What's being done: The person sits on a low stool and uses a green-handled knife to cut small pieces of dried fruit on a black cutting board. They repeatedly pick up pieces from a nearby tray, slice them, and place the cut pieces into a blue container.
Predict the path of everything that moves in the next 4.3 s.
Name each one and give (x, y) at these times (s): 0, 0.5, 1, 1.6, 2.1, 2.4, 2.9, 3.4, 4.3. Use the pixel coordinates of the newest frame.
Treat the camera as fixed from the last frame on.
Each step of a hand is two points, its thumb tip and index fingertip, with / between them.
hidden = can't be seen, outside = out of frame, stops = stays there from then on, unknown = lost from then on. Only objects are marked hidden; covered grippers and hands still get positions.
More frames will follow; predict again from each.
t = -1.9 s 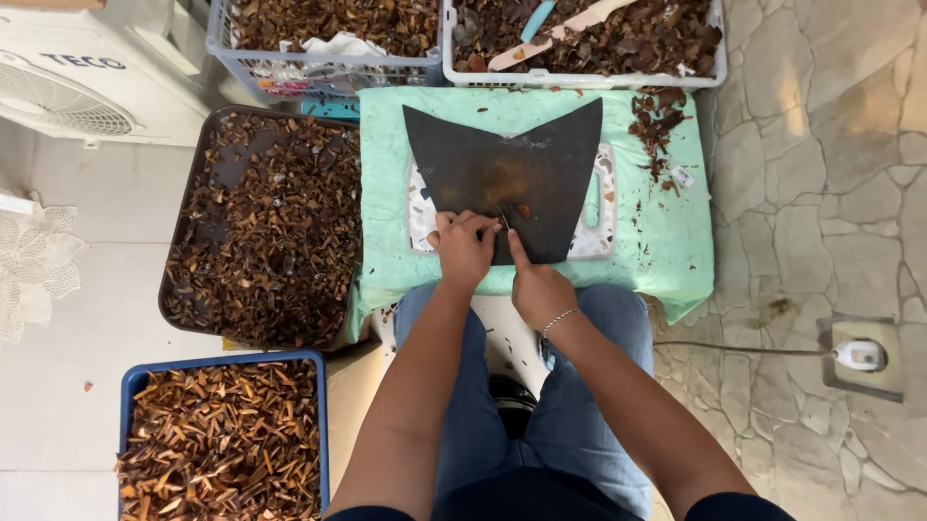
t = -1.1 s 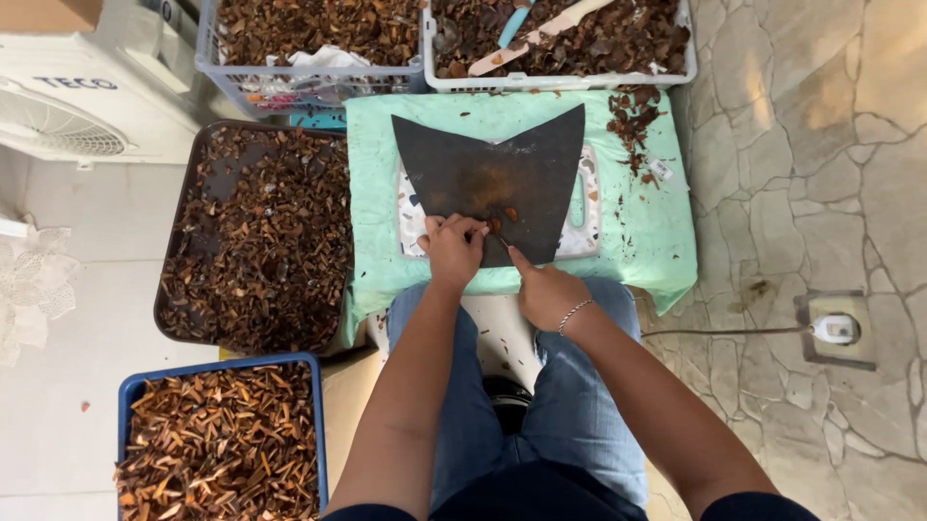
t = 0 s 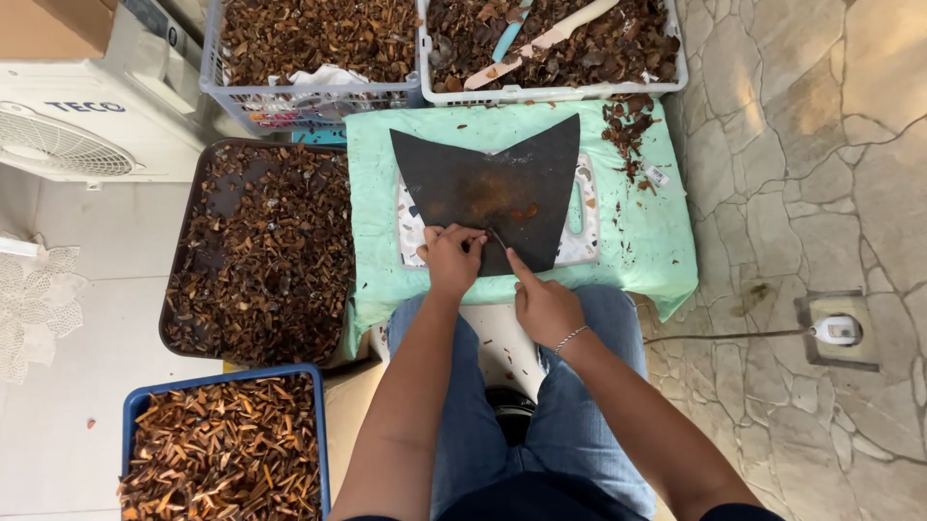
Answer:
green-handled knife: (507, 250) (500, 252) (501, 252) (496, 244) (493, 236) (492, 234) (493, 235) (507, 252) (530, 246)
dried fruit slice: hidden hidden hidden hidden hidden hidden hidden (493, 230) (518, 215)
right hand: (523, 290)/(509, 253) (515, 297)/(502, 256) (514, 300)/(502, 256) (512, 289)/(498, 247) (510, 282)/(493, 240) (509, 281)/(493, 237) (511, 279)/(494, 237) (524, 293)/(511, 259) (535, 276)/(529, 239)

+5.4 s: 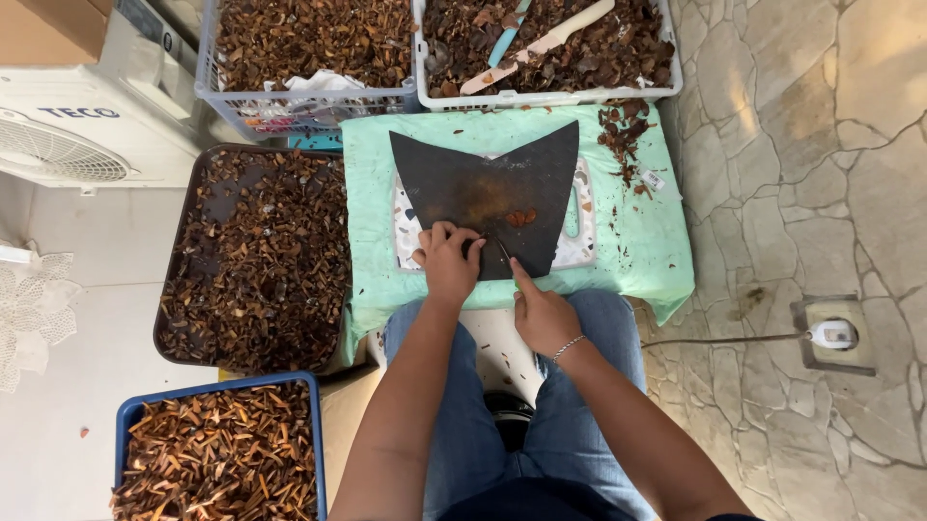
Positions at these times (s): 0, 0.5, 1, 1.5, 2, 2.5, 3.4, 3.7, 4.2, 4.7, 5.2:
green-handled knife: (511, 263) (497, 263) (499, 258) (496, 256) (490, 255) (490, 253) (495, 253) (510, 253) (512, 264) stops
right hand: (521, 298)/(511, 264) (505, 298)/(498, 263) (506, 296)/(498, 259) (503, 295)/(497, 258) (495, 300)/(491, 256) (495, 299)/(492, 253) (500, 286)/(493, 246) (522, 279)/(514, 247) (519, 286)/(512, 254) (517, 290)/(510, 258) (514, 290)/(503, 261)

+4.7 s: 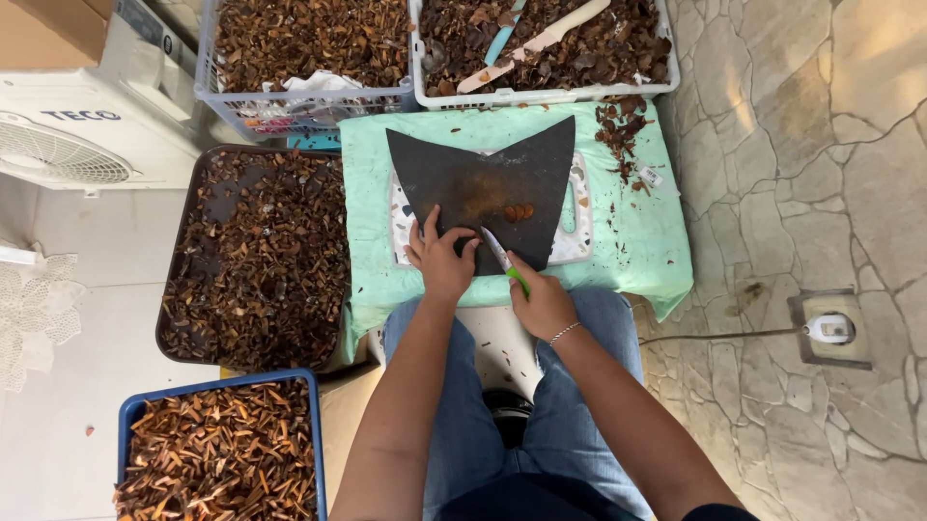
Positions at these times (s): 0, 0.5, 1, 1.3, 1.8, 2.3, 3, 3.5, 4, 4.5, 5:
green-handled knife: (504, 259) (502, 261) (494, 253) (487, 249) (492, 257) (504, 252) (504, 256) (501, 252) (492, 251) (491, 245) (512, 248)

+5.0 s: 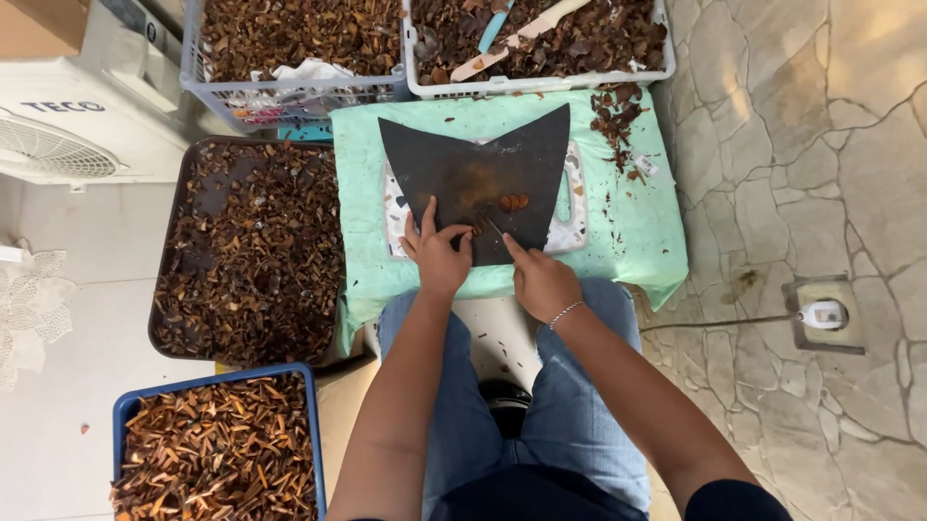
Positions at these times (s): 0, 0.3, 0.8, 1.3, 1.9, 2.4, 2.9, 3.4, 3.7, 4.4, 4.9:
green-handled knife: (507, 240) (506, 240) (514, 232) (510, 225) (525, 231) (525, 231) (525, 231) (525, 231) (525, 231) (518, 227) (498, 244)
dried fruit piece: (475, 230) (470, 230) (471, 231) (468, 230) (360, 351) (153, 508) hidden hidden hidden hidden hidden
dried fruit slice: (505, 203) (505, 203) (505, 203) (505, 203) (505, 203) (505, 203) (505, 203) (510, 193) (512, 187) (452, 225) (462, 227)
left hand: (468, 236)/(471, 234) (468, 239)/(464, 227) (472, 235)/(471, 233) (471, 235)/(467, 233) (377, 332)/(374, 323) (157, 484)/(161, 494) (501, 276)/(503, 257) (527, 208)/(523, 194) (520, 201)/(525, 190) (452, 229)/(451, 221) (460, 232)/(457, 228)
right hand: (520, 270)/(504, 239) (517, 273)/(503, 241) (518, 262)/(511, 231) (516, 253)/(511, 224) (521, 251)/(529, 220) (523, 248)/(531, 217) (532, 247)/(538, 226) (541, 241)/(545, 230) (537, 240)/(542, 229) (523, 261)/(515, 233) (508, 270)/(497, 243)

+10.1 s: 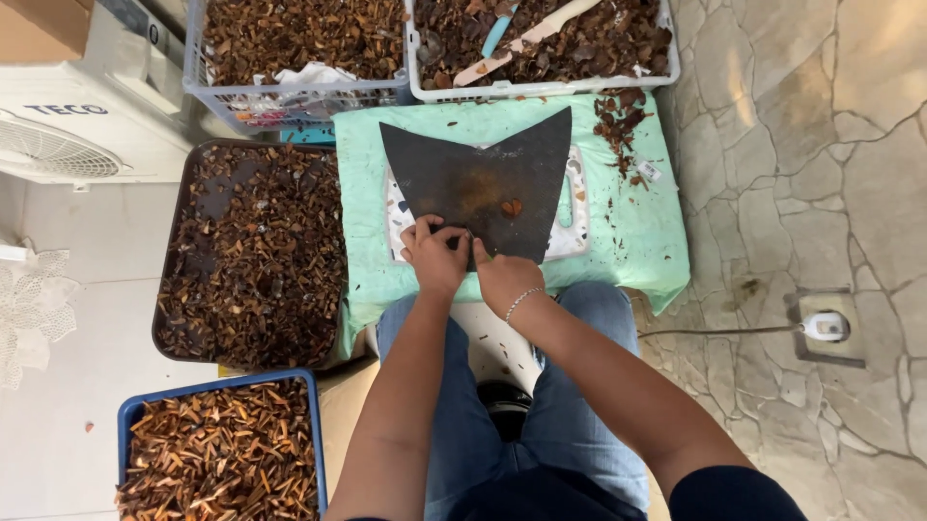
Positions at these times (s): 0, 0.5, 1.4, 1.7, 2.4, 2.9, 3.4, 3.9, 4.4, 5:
green-handled knife: (479, 247) (488, 249) (511, 241) (495, 247) (512, 234) stops
dried fruit slice: (469, 234) (471, 236) (467, 233) (466, 237) (473, 237) (470, 241) (355, 335) outside hidden hidden
left hand: (465, 239)/(464, 239) (464, 240)/(463, 241) (462, 239)/(464, 240) (458, 243)/(465, 240) (467, 242)/(472, 233) (472, 244)/(468, 244) (361, 325)/(364, 325) (169, 513)/(162, 520) (463, 296)/(468, 270) (512, 217)/(509, 203)
right hand: (496, 278)/(481, 250) (510, 282)/(491, 249) (526, 279)/(512, 244) (514, 282)/(496, 251) (527, 259)/(515, 240) (526, 255)/(516, 237) (522, 259)/(516, 240) (525, 255)/(524, 230) (537, 252)/(533, 231) (549, 248)/(547, 226)

